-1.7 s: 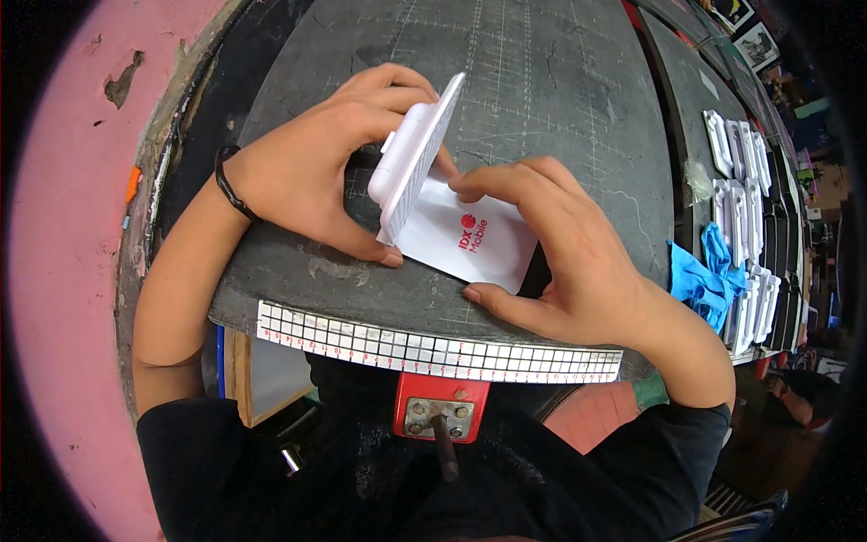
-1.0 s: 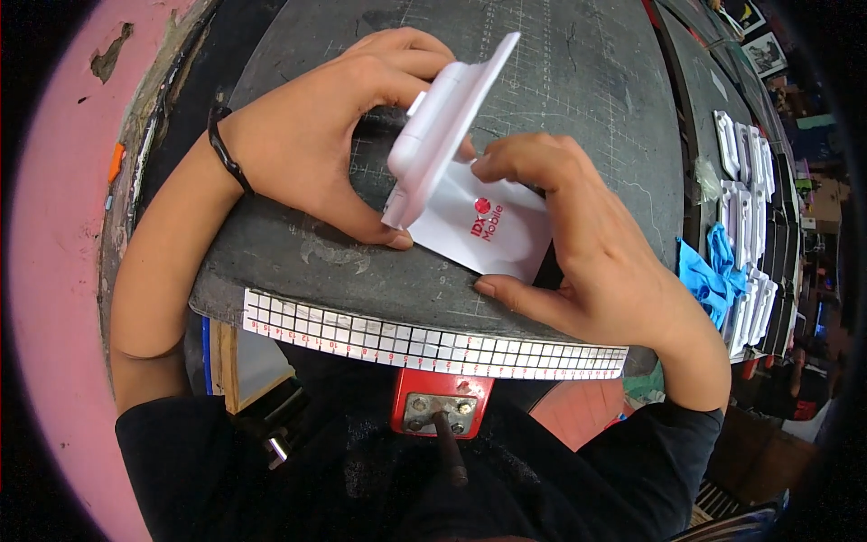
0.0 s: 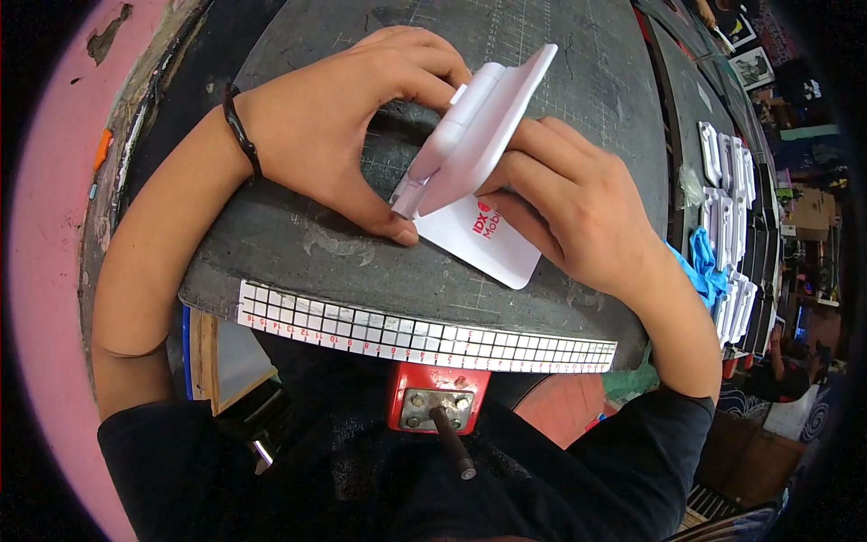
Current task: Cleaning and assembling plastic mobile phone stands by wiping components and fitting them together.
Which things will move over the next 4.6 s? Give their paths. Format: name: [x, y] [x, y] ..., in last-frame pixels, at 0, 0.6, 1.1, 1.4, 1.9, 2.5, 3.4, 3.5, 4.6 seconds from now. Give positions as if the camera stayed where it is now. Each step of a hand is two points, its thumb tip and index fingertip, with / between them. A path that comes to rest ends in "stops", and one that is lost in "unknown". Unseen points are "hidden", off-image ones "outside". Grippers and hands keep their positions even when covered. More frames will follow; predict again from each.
white folding phone stand: [467, 169] [474, 175] [481, 173] [477, 173] [475, 174] [460, 172] [445, 170] [445, 169] [458, 157]
left hand: [392, 225]/[457, 136] [394, 227]/[454, 147] [396, 227]/[454, 149] [396, 228]/[452, 143] [397, 230]/[452, 142] [381, 230]/[445, 146] [375, 238]/[443, 153] [376, 238]/[443, 153] [376, 216]/[454, 132]
right hand: [495, 206]/[497, 187] [504, 227]/[506, 204] [515, 241]/[516, 218] [518, 244]/[522, 221] [522, 256]/[523, 233] [503, 211]/[506, 197] [501, 210]/[494, 193] [504, 210]/[495, 192] [502, 209]/[484, 186]

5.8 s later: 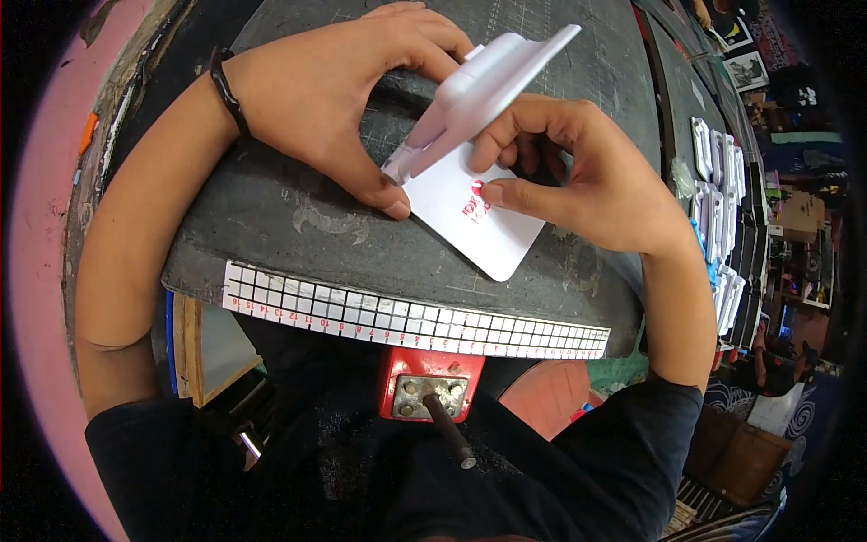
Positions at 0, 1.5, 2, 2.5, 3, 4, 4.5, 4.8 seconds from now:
white folding phone stand: [461, 146] [479, 157] [393, 155] [431, 147] [466, 168] [449, 156] [423, 144] [429, 142]
small blue wiping cloth: [681, 261] [681, 261] [670, 265] [694, 223] [493, 202] [493, 201] [488, 190] [493, 189]
left hand: [375, 206]/[456, 110] [385, 218]/[453, 134] [352, 221]/[425, 129] [364, 213]/[439, 131] [362, 225]/[439, 144] [375, 232]/[449, 152] [368, 230]/[444, 151] [365, 225]/[441, 144]
right hand: [499, 193]/[480, 169] [568, 227]/[566, 210] [678, 266]/[691, 230] [682, 247]/[693, 236] [537, 266]/[511, 208] [533, 261]/[516, 210] [526, 261]/[507, 203] [527, 238]/[514, 198]

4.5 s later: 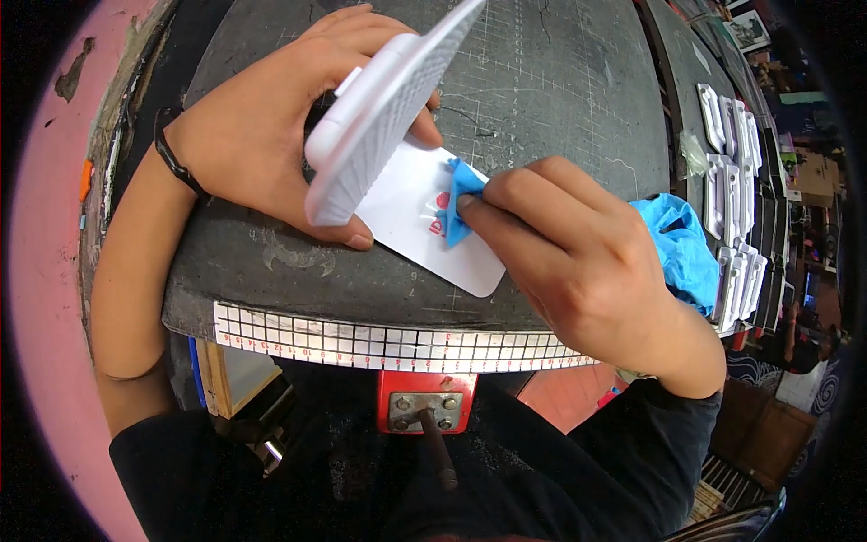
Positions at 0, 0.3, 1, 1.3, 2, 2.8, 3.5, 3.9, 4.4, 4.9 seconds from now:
white folding phone stand: [393, 156] [398, 152] [436, 170] [457, 172] [455, 167] [462, 170] [471, 172] [472, 180] [472, 174] [477, 171]
small blue wiping cloth: [461, 201] [466, 199] [545, 124] [545, 124] [545, 124] [545, 124] [545, 124] [561, 148] [578, 178] [593, 207]
left hand: [349, 251]/[415, 160] [346, 246]/[411, 153] [340, 245]/[408, 147] [334, 241]/[406, 146] [343, 240]/[418, 148] [345, 242]/[416, 144] [351, 245]/[428, 144] [341, 254]/[423, 152] [337, 254]/[421, 148] [348, 251]/[416, 149]
right hand: [516, 269]/[484, 212] [514, 244]/[492, 205] [484, 258]/[478, 226] [483, 253]/[479, 212] [488, 241]/[486, 200] [493, 234]/[495, 187] [496, 268]/[479, 227] [472, 245]/[462, 208] [491, 269]/[453, 221] [566, 154]/[553, 118]

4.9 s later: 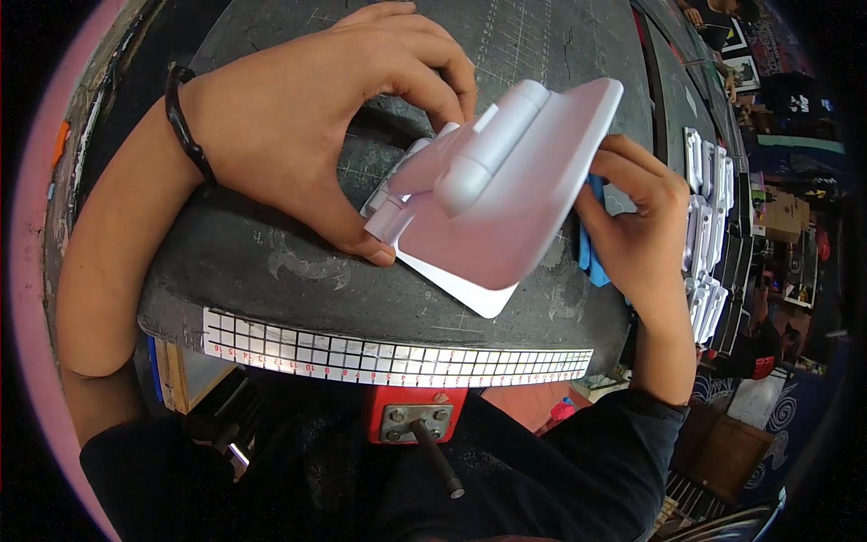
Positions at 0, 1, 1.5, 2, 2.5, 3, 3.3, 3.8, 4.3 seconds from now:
white folding phone stand: [494, 196] [517, 217] [470, 181] [458, 178] [492, 194] [511, 207] [518, 211] [526, 216] [528, 216]
small blue wiping cloth: [592, 241] [516, 249] [459, 255] [608, 266] hidden hidden hidden hidden hidden
left hand: [352, 260]/[436, 165] [347, 257]/[448, 166] [352, 257]/[449, 157] [361, 246]/[440, 158] [365, 250]/[446, 164] [354, 242]/[440, 156] [351, 272]/[464, 156] [348, 259]/[453, 141] [350, 258]/[448, 144]
right hand: [569, 187]/[565, 153] [496, 290]/[488, 255] [485, 298]/[465, 264] [603, 253]/[574, 224] [492, 235]/[485, 208] [471, 245]/[476, 216] [486, 261]/[490, 233] [505, 272]/[506, 246] [505, 265]/[504, 241]

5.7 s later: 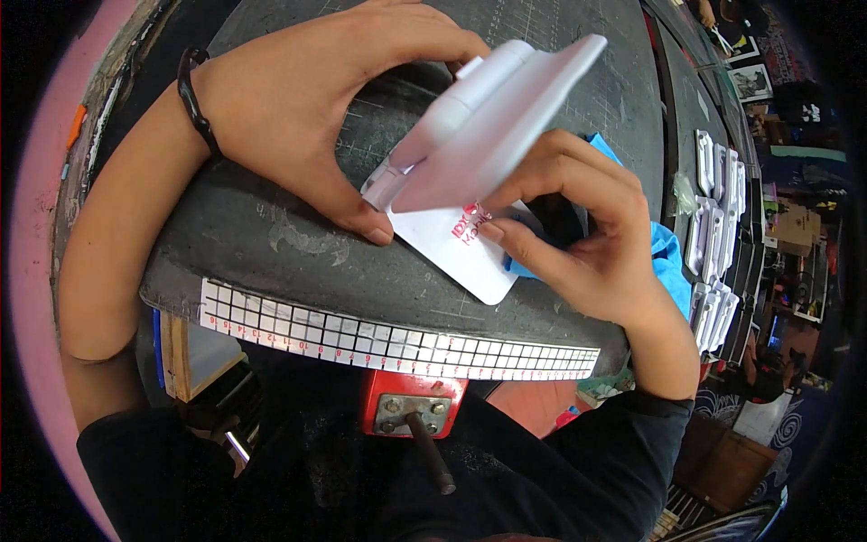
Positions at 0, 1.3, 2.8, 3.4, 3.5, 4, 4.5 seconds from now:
white folding phone stand: [474, 163] [520, 177] [521, 176] [529, 175] [527, 174] [493, 173] [484, 174]
small blue wiping cloth: [528, 267] [528, 267] [528, 267] [528, 267] [528, 267] [522, 256] [568, 239]
left hand: [362, 221]/[491, 87] [375, 236]/[507, 121] [363, 212]/[461, 125] [372, 240]/[445, 147] [367, 241]/[446, 148] [357, 234]/[450, 140] [355, 213]/[436, 133]
right hand: [495, 229]/[499, 199] [497, 258]/[471, 221] [501, 258]/[478, 225] [502, 260]/[478, 228] [500, 258]/[476, 226] [548, 279]/[546, 253] [521, 302]/[497, 258]

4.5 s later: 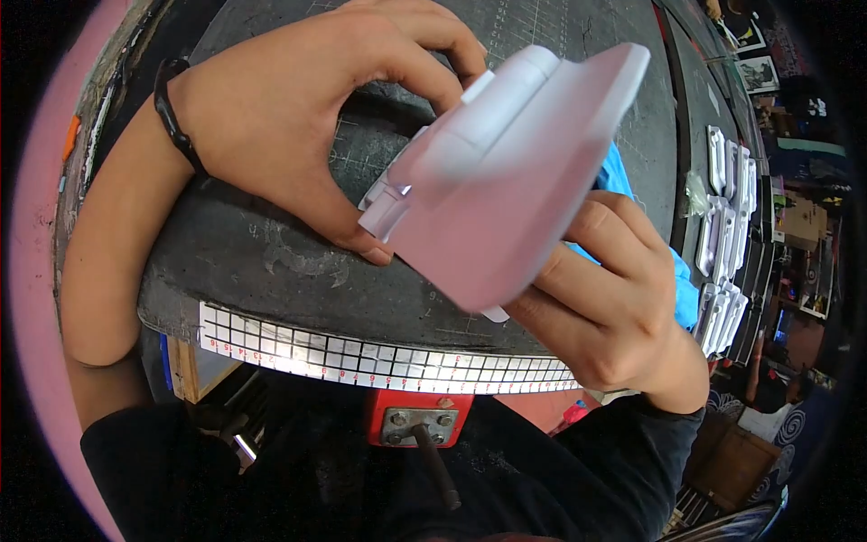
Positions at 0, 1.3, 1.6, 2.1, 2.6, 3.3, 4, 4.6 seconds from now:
white folding phone stand: [494, 183] [517, 197] [507, 179] [488, 165] [467, 154] [489, 171] [484, 167] [457, 156]
small blue wiping cloth: [583, 252] hidden [579, 276] [506, 253] [497, 244] [489, 256] [568, 281] [469, 251]
left hand: [356, 226]/[442, 137] [349, 243]/[440, 147] [350, 230]/[443, 144] [357, 220]/[446, 137] [367, 248]/[459, 147] [360, 221]/[435, 145] [365, 230]/[463, 154] [364, 252]/[460, 154]
right hand: [531, 318]/[507, 274] [532, 298]/[519, 249] [553, 317]/[542, 268] [544, 295]/[526, 240] [530, 306]/[512, 244] [524, 286]/[514, 247] [521, 254]/[515, 246] [511, 272]/[506, 265]

